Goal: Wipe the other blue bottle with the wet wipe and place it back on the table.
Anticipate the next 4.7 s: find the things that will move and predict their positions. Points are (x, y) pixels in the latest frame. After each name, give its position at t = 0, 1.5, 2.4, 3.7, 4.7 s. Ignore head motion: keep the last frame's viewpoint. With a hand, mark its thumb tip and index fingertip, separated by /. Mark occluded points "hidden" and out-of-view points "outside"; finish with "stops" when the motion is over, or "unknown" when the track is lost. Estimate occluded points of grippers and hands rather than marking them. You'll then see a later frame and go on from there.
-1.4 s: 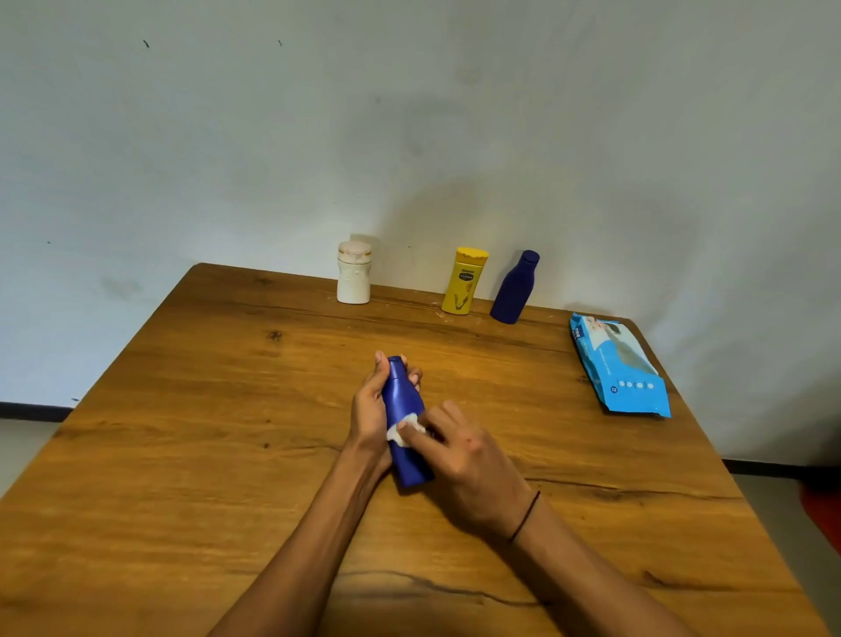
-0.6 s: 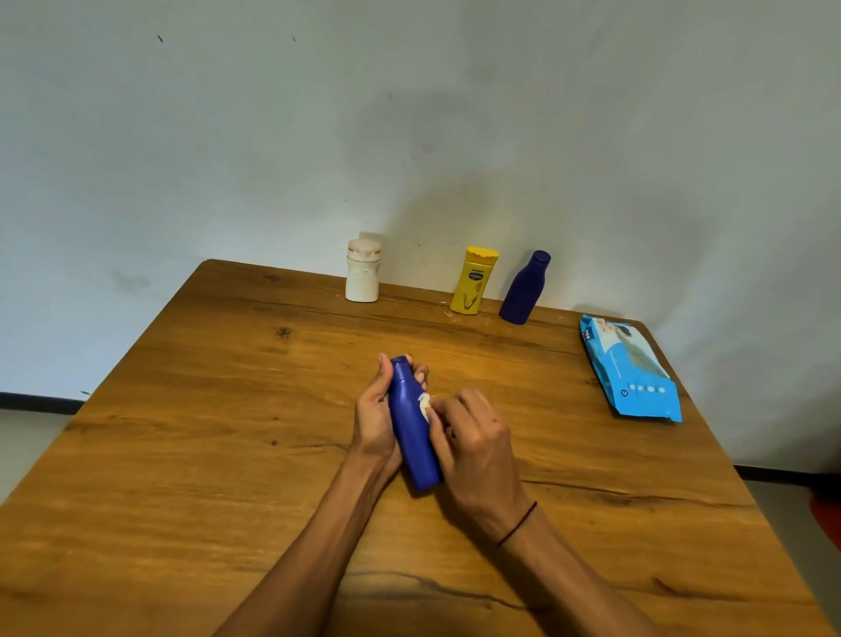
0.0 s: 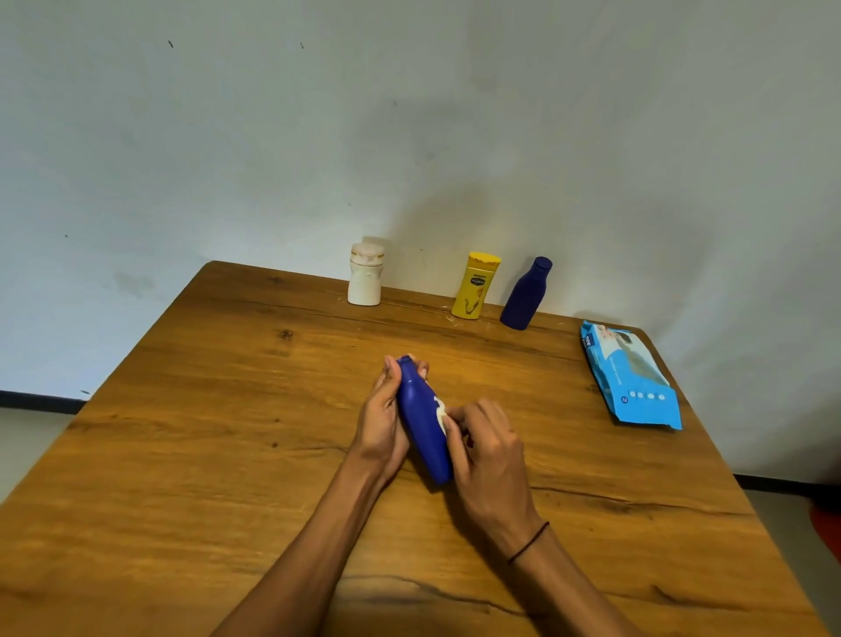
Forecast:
white wet wipe: (440, 415) (414, 392) (434, 438) (416, 453) (419, 436)
left hand: (392, 359)/(417, 363) (384, 349)/(406, 369) (404, 354)/(412, 369) (398, 353)/(413, 371) (406, 354)/(414, 389)
right hand: (451, 419)/(446, 420) (427, 404)/(418, 385) (434, 416)/(429, 419) (434, 456)/(415, 443) (439, 437)/(427, 421)

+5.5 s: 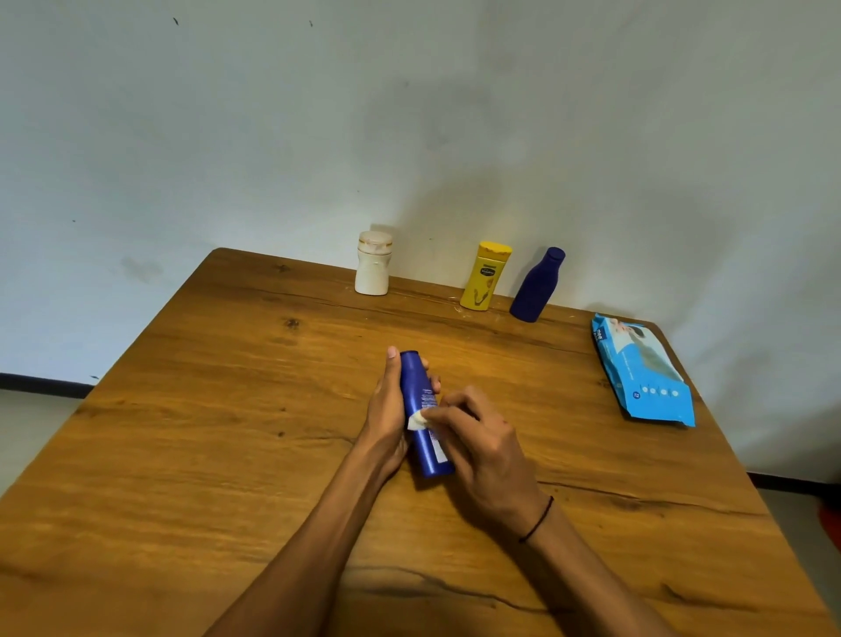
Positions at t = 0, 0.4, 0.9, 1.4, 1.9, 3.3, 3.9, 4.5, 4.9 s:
blue bottle: (424, 414) (440, 415) (435, 418) (413, 402) (428, 410) (432, 394) (420, 382) (426, 378) (431, 380)
white wet wipe: (418, 420) (434, 371) (434, 393) (437, 413) (446, 372) (435, 350) (419, 426) (417, 414) (443, 385)
left hand: (395, 347)/(431, 370) (430, 347)/(454, 364) (421, 346)/(439, 336) (390, 337)/(406, 338) (420, 344)/(418, 337) (416, 351)/(448, 350) (393, 347)/(440, 360) (405, 350)/(446, 370) (410, 353)/(439, 365)
right hand: (435, 423)/(427, 406) (445, 370)/(440, 362) (449, 393)/(444, 388) (440, 408)/(436, 408) (442, 369)/(448, 374) (433, 347)/(435, 345) (430, 420)/(424, 416) (423, 408)/(417, 407) (453, 382)/(448, 378)

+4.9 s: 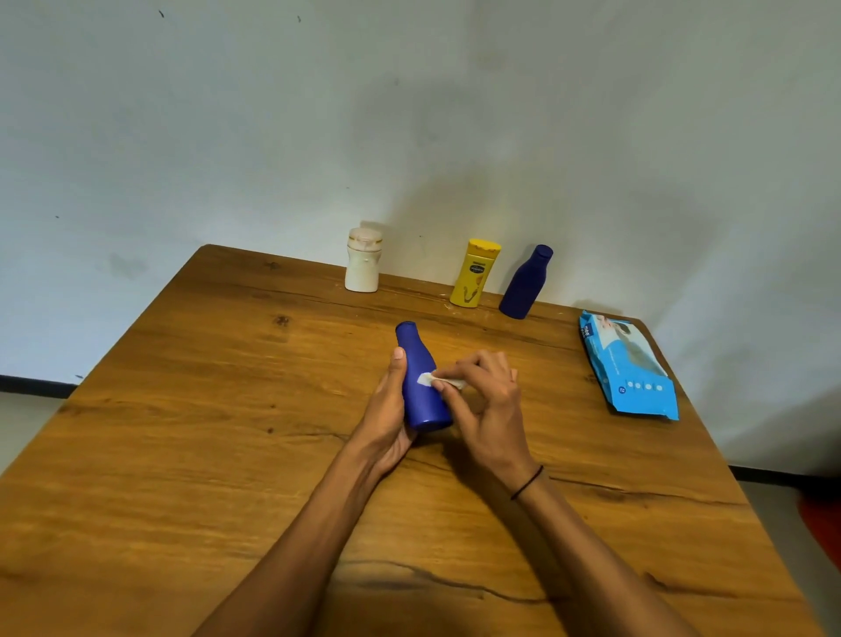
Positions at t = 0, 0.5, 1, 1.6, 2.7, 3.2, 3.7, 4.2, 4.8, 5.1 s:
blue bottle: (420, 377) (407, 375) (424, 376) (415, 370) (435, 391) (438, 392) (423, 388) (425, 385) (424, 371) (428, 374)
white wet wipe: (432, 381) (434, 396) (423, 389) (420, 423) (454, 355) (464, 347) (459, 362) (451, 355) (466, 338) (458, 336)
left hand: (400, 350)/(428, 362) (390, 347)/(409, 352) (413, 350)/(434, 354) (398, 340)/(419, 364) (453, 399)/(439, 352) (437, 360)/(445, 356) (453, 386)/(441, 342) (442, 375)/(445, 345) (445, 375)/(438, 349) (442, 385)/(434, 355)
right hand: (443, 378)/(437, 374) (453, 404)/(448, 400) (437, 385)/(432, 385) (428, 418)/(420, 419) (445, 345)/(445, 354) (454, 338)/(451, 346) (438, 349)/(439, 354) (439, 344)/(443, 353) (467, 333)/(466, 330) (443, 332)/(449, 333)

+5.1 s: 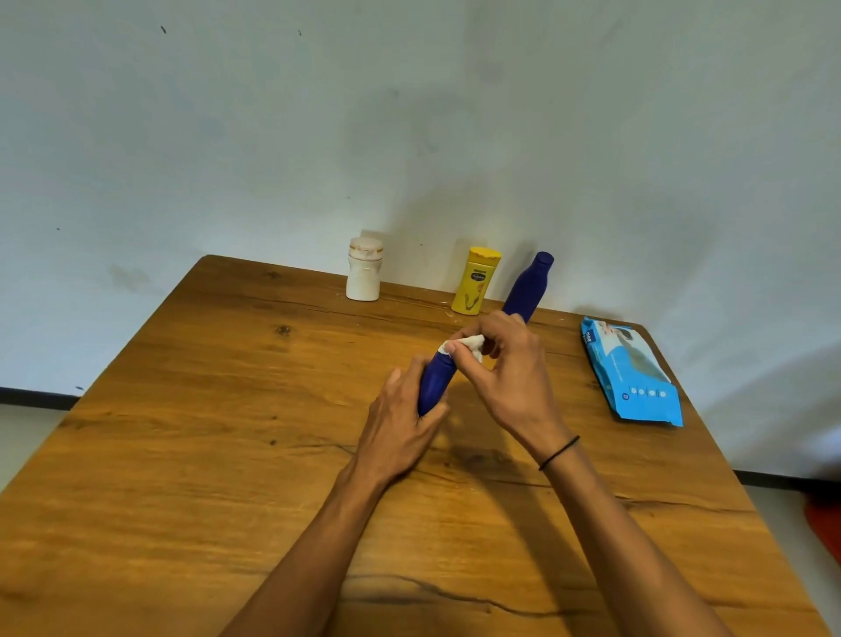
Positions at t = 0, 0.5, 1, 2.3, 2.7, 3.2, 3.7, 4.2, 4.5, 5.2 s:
blue bottle: (434, 384) (432, 384) (437, 400) (422, 395) (410, 385) (424, 395) (409, 387) (421, 389) (409, 381) (417, 387)
white wet wipe: (464, 345) (457, 352) (441, 361) (423, 417) (418, 430) (430, 362) (422, 426) (428, 355) (424, 380) (411, 361)
left hand: (448, 395)/(439, 364) (447, 393)/(439, 356) (450, 381)/(447, 357) (371, 358)/(426, 354) (389, 343)/(429, 366) (405, 353)/(432, 368) (406, 354)/(404, 363) (409, 362)/(434, 364) (390, 354)/(420, 353) (394, 353)/(415, 366)
right hand: (449, 342)/(455, 343) (449, 348)/(449, 348) (456, 371)/(445, 358) (438, 427)/(425, 409) (426, 439)/(411, 423) (448, 367)/(438, 351) (430, 434)/(421, 418) (437, 360)/(434, 352) (434, 388)/(432, 385) (420, 366)/(419, 362)

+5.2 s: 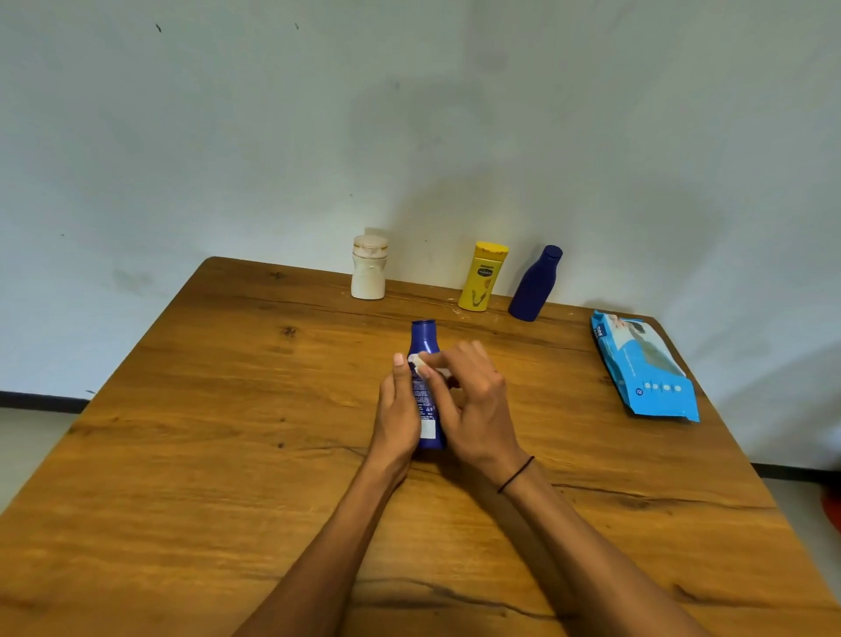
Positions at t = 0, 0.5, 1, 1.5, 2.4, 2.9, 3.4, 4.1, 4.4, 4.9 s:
blue bottle: (424, 386) (428, 392) (429, 385) (432, 389) (437, 394) (439, 389) (426, 380) (432, 384) (426, 382) (440, 399)
white wet wipe: (418, 361) (450, 344) (457, 331) (436, 337) (435, 356) (438, 400) (442, 420) (437, 428) (427, 437) (428, 349)
left hand: (400, 353)/(421, 365) (453, 370)/(449, 355) (432, 367)/(452, 372) (434, 360)/(463, 380) (429, 360)/(463, 363) (438, 362)/(465, 368) (417, 354)/(442, 362) (431, 356)/(443, 371) (406, 351)/(449, 356) (432, 362)/(456, 361)
right hand: (427, 365)/(426, 362) (447, 340)/(450, 343) (472, 343)/(471, 332) (452, 340)/(442, 329) (456, 365)/(447, 348) (466, 399)/(447, 387) (462, 420)/(447, 416) (459, 430)/(441, 424) (447, 432)/(432, 428) (445, 355)/(439, 348)

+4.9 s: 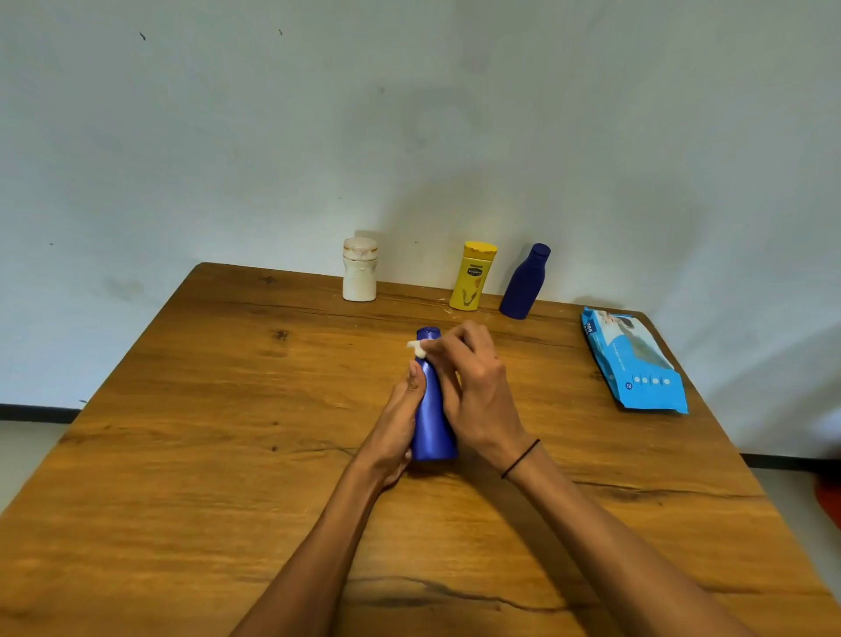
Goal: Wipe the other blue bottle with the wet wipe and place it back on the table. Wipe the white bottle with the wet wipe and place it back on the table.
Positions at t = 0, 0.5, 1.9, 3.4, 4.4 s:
blue bottle: (431, 398) (407, 380) (404, 350) (425, 269) (425, 271)
white wet wipe: (418, 348) (418, 415) (456, 378) (451, 326) (453, 327)
left hand: (421, 361)/(446, 359) (388, 345)/(421, 354) (400, 329)/(401, 327) (436, 279)/(417, 246) (365, 242)/(377, 229)
right hand: (434, 353)/(428, 347) (439, 409)/(425, 410) (469, 384)/(462, 381) (458, 329)/(455, 325) (459, 331)/(455, 326)

